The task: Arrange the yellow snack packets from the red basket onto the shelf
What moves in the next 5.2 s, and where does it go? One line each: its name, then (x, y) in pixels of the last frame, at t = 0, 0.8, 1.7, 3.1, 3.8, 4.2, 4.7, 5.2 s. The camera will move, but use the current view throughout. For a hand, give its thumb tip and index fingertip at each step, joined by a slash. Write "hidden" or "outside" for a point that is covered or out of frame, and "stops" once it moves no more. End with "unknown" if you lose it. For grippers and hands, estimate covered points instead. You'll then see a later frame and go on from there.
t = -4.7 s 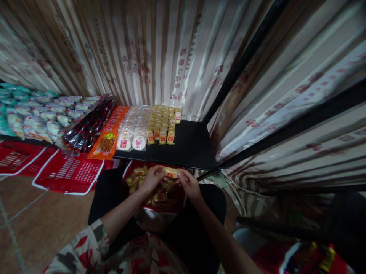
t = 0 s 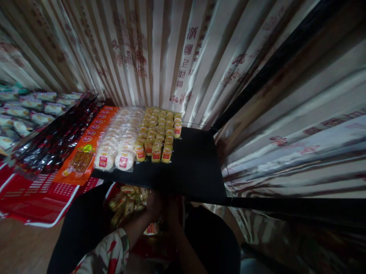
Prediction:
yellow snack packet: hidden (168, 208) (191, 163) (178, 131) (177, 135) stops
left hand: (161, 194)/(163, 195) (157, 212)/(163, 206) (186, 175)/(186, 165) (182, 144)/(179, 140) (185, 158)/(180, 152) (180, 203)/(181, 188) (161, 218)/(162, 212) (160, 216)/(161, 209)
right hand: (167, 201)/(164, 193) (168, 216)/(169, 206) (193, 168)/(194, 160) (181, 136)/(181, 128) (185, 148)/(186, 143) (182, 186)/(178, 178) (170, 217)/(163, 209) (169, 218)/(164, 210)

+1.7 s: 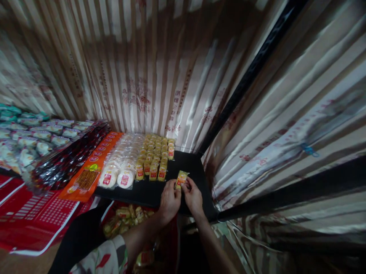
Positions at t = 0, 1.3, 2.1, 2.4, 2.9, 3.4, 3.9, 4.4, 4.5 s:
yellow snack packet: (181, 180) (171, 155) stops
yellow snack packet: hidden hidden hidden hidden hidden hidden (156, 229) (162, 224) (163, 224)
left hand: (177, 190)/(178, 181) (174, 164)/(172, 161) (177, 176)/(173, 171) (173, 214)/(174, 202) (155, 240)/(157, 234) (155, 239)/(156, 233) (153, 232)/(154, 228) (157, 221)/(154, 216) (157, 222)/(154, 216)
right hand: (183, 184)/(184, 177) (173, 158)/(173, 151) (177, 167)/(178, 164) (174, 199)/(171, 193) (164, 239)/(158, 232) (163, 243)/(158, 235) (160, 239)/(158, 228) (171, 222)/(166, 218) (173, 221)/(166, 219)

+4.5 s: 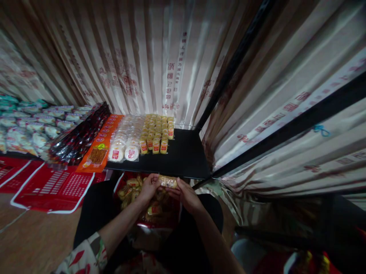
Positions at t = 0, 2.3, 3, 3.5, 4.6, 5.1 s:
yellow snack packet: (168, 182) (179, 152) (176, 138) (173, 136) stops
right hand: (176, 179)/(170, 179) (184, 156)/(177, 145) (178, 139)/(176, 133) (175, 136)/(175, 130) (174, 135)/(173, 133) (172, 166)/(168, 164)

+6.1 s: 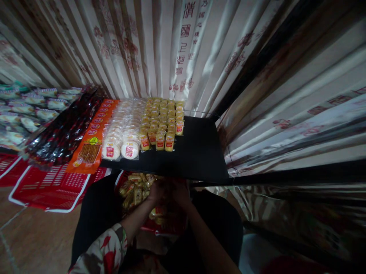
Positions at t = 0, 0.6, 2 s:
yellow snack packet: hidden (162, 193) (190, 145)
left hand: (167, 185)/(169, 186) (160, 184)/(159, 185) (190, 155)/(189, 143)
right hand: (175, 190)/(169, 182) (171, 199)/(170, 189) (191, 147)/(190, 143)

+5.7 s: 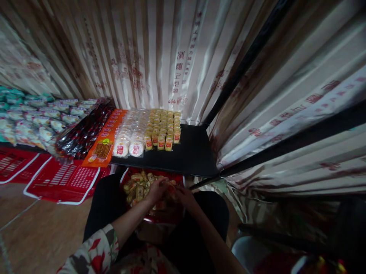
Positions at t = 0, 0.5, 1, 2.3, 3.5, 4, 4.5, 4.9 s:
yellow snack packet: (170, 185) (177, 174) (185, 153) (177, 142) stops
left hand: (168, 182)/(167, 179) (173, 174)/(170, 174) (177, 166)/(180, 159) (177, 158)/(179, 147) (166, 186)/(167, 182) unknown
right hand: (174, 189)/(169, 187) (182, 175)/(182, 171) (187, 151)/(188, 147) (178, 142)/(180, 136) (172, 185)/(170, 182) (173, 183)/(170, 181) (172, 185)/(168, 181) (176, 181)/(178, 173)

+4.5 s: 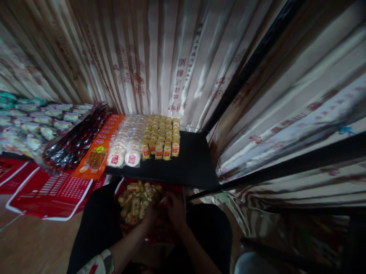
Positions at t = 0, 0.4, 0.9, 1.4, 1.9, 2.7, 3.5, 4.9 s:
yellow snack packet: hidden (169, 191) (181, 169) (177, 155) (176, 154) (176, 156) (176, 155) (177, 153)
right hand: (170, 199)/(166, 194) (174, 197)/(177, 186) (186, 172)/(187, 165) (181, 156)/(181, 150) (178, 154)/(179, 148) (184, 146)/(183, 142) (189, 136)/(179, 132) (198, 141)/(191, 138)

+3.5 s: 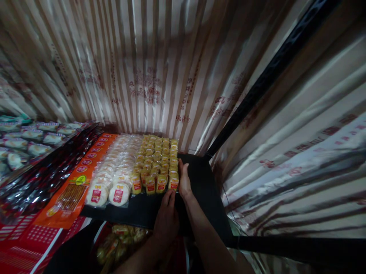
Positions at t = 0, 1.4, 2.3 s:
right hand: (188, 164)/(177, 157) (199, 173)/(191, 166) (166, 266)/(159, 254)

